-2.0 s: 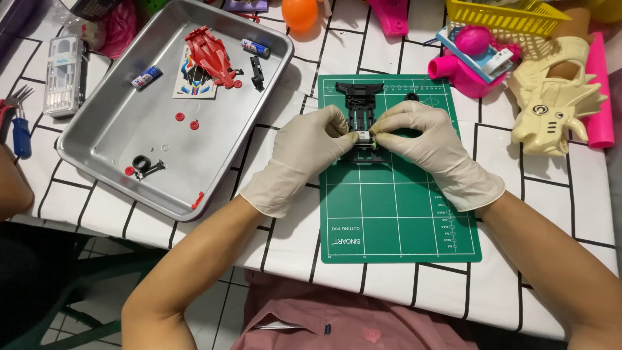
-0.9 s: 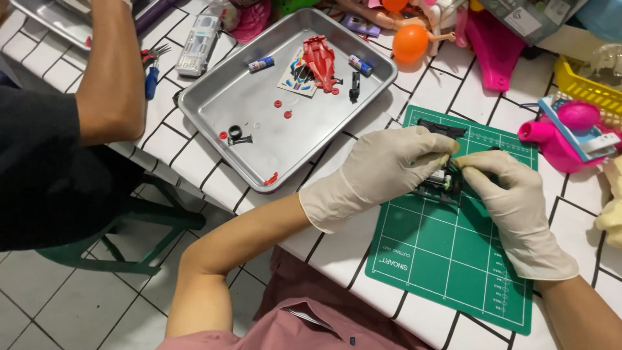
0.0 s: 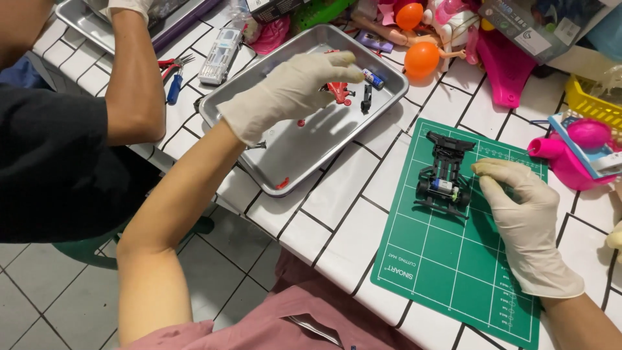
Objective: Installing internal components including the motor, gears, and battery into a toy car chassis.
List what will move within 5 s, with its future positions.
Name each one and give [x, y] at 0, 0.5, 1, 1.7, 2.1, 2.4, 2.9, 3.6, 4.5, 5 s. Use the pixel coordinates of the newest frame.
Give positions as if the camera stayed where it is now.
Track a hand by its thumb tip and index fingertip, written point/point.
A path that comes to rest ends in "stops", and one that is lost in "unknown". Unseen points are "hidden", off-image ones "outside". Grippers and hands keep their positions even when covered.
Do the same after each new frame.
black toy car chassis with motor: [445, 172] [445, 172] [445, 172] [445, 172] [445, 172] [445, 172] [445, 172] [448, 172] [445, 213] [445, 213]
narrow black plastic gear cover: [366, 98] [369, 99] [391, 84] [456, 143] [504, 187] [502, 185] [492, 172] [473, 149] [475, 170] [460, 181]
left hand: [320, 93]/[362, 74] [352, 95]/[371, 107] [391, 79]/[400, 77] [476, 168]/[484, 162] [493, 182]/[501, 179] [493, 183]/[501, 183] [441, 138]/[463, 108] [432, 164]/[443, 146] [428, 201]/[441, 188] [428, 201]/[448, 185]
right hand: [483, 177]/[478, 169] [481, 178]/[475, 170] [483, 178]/[477, 173] [497, 175]/[519, 158] [488, 178]/[510, 170] [486, 178]/[509, 170] [481, 171]/[502, 154] [465, 156]/[479, 140] [467, 179]/[482, 161] [457, 188]/[468, 173]

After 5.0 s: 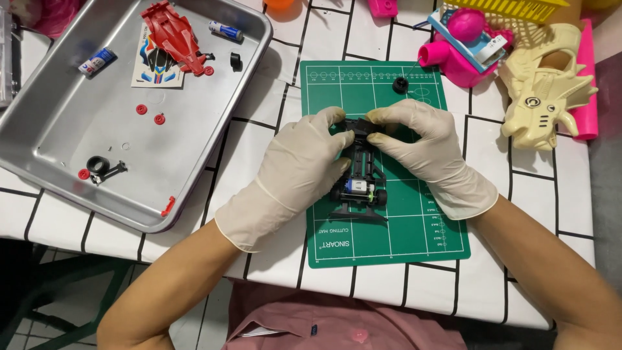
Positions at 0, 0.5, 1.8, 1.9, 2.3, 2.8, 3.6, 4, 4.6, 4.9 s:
black toy car chassis with motor: [360, 168] [361, 170] [365, 171] [366, 171] [369, 172] [369, 173] [379, 176] [372, 175] stops
narrow black plastic gear cover: [363, 126] [360, 129] [381, 103] [378, 106] [370, 110] [372, 112] [370, 112] [377, 103] stops
left hand: [340, 160]/[353, 136] [341, 162]/[351, 140] [361, 142]/[373, 133] [364, 145]/[373, 135] [365, 140]/[369, 139] [361, 134]/[362, 138] [353, 125]/[356, 143] [353, 128]/[355, 144] [360, 143]/[360, 146] [359, 142]/[358, 144]
right hand: [362, 136]/[368, 117] [359, 136]/[365, 118] [382, 114]/[384, 96] [377, 117]/[382, 99] [371, 120]/[377, 102] [370, 121]/[374, 104] [378, 117]/[379, 103] [384, 124]/[380, 112] [383, 122]/[379, 118] [381, 121]/[381, 118]

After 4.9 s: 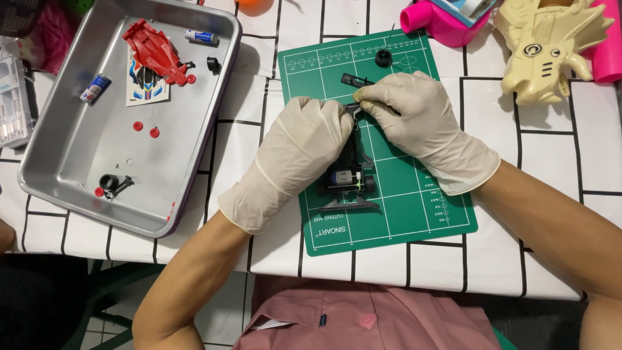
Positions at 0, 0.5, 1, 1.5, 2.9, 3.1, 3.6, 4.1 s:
left hand: [339, 124]/[339, 127] [331, 127]/[339, 125] [322, 127]/[327, 121] [325, 127]/[330, 122] [329, 128]/[330, 114] [328, 127]/[328, 115] [328, 125]/[329, 115] [344, 112]/[344, 101]

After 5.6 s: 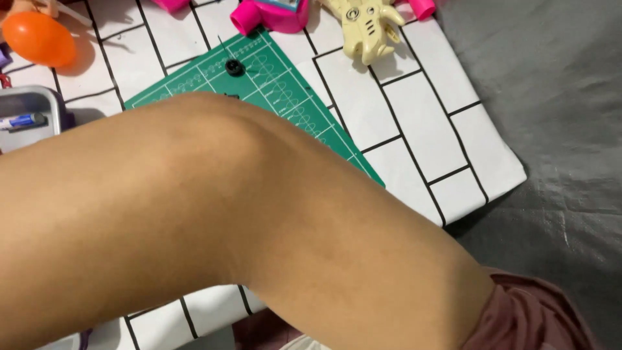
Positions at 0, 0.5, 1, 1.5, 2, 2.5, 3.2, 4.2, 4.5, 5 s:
narrow black plastic gear cover: hidden hidden hidden [219, 103] [210, 100] [214, 102] [191, 123] [182, 142] [189, 144] [200, 149]
right hand: [91, 133]/[47, 123] [81, 102]/[27, 94] outside [225, 106]/[208, 104] [238, 100]/[215, 95] [237, 107]/[222, 97] [219, 120]/[182, 114] [218, 134]/[194, 125] [218, 138]/[197, 129] [228, 140]/[209, 139]

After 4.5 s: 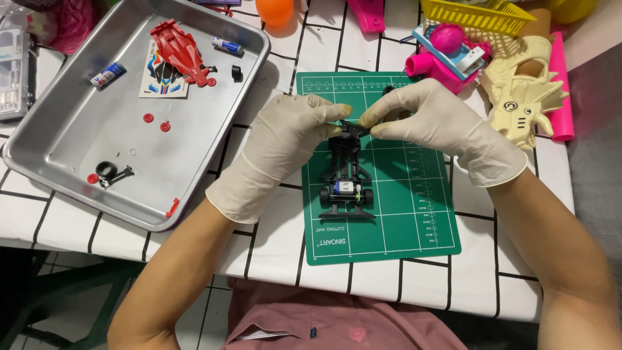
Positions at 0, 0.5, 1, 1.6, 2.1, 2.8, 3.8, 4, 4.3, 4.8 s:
narrow black plastic gear cover: [354, 127] [348, 136] [346, 135] [345, 137] stops
left hand: [336, 122]/[347, 107] [333, 133]/[347, 127] [331, 139]/[342, 132] [331, 142]/[341, 136] [330, 141]/[339, 137] [329, 142]/[335, 138] [326, 154]/[337, 137] [326, 148]/[338, 134] [333, 141]/[331, 140] [332, 136]/[329, 146]
right hand: [369, 136]/[361, 121] [364, 142]/[353, 132] [362, 143]/[350, 135] [359, 144]/[349, 137] [359, 142]/[348, 137] [359, 142]/[351, 141] [358, 149]/[356, 149] stops

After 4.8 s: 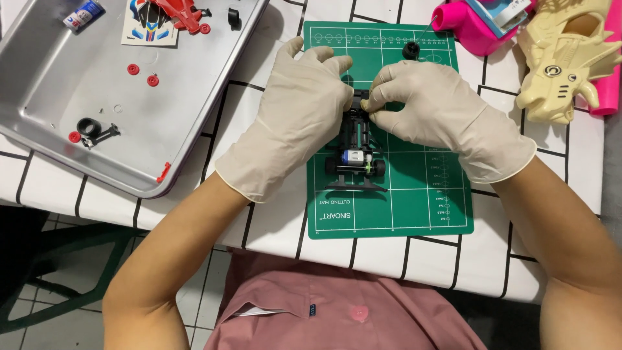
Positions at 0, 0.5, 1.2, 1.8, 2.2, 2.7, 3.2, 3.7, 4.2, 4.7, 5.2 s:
black toy car chassis with motor: [356, 140] [355, 140] [359, 127] [348, 110] [349, 108] [351, 108] [342, 101] [341, 103] [348, 113] [355, 117] [355, 117]
left hand: [344, 99]/[340, 111] [330, 89]/[340, 87] [352, 97]/[349, 72] [341, 71]/[337, 43] [348, 75]/[341, 45] [349, 74]/[337, 37] [340, 62]/[332, 33] [336, 72]/[331, 39] [340, 78]/[327, 48] [349, 71]/[344, 28] [271, 4]/outside
right hand: [375, 115]/[370, 110] [377, 115]/[369, 112] [398, 64]/[389, 54] [361, 71]/[373, 25] [363, 72]/[376, 27] [365, 68]/[375, 26] [363, 68]/[373, 26] [383, 57]/[398, 5] [421, 45]/outside [413, 39]/[411, 23] [417, 33]/[413, 16]

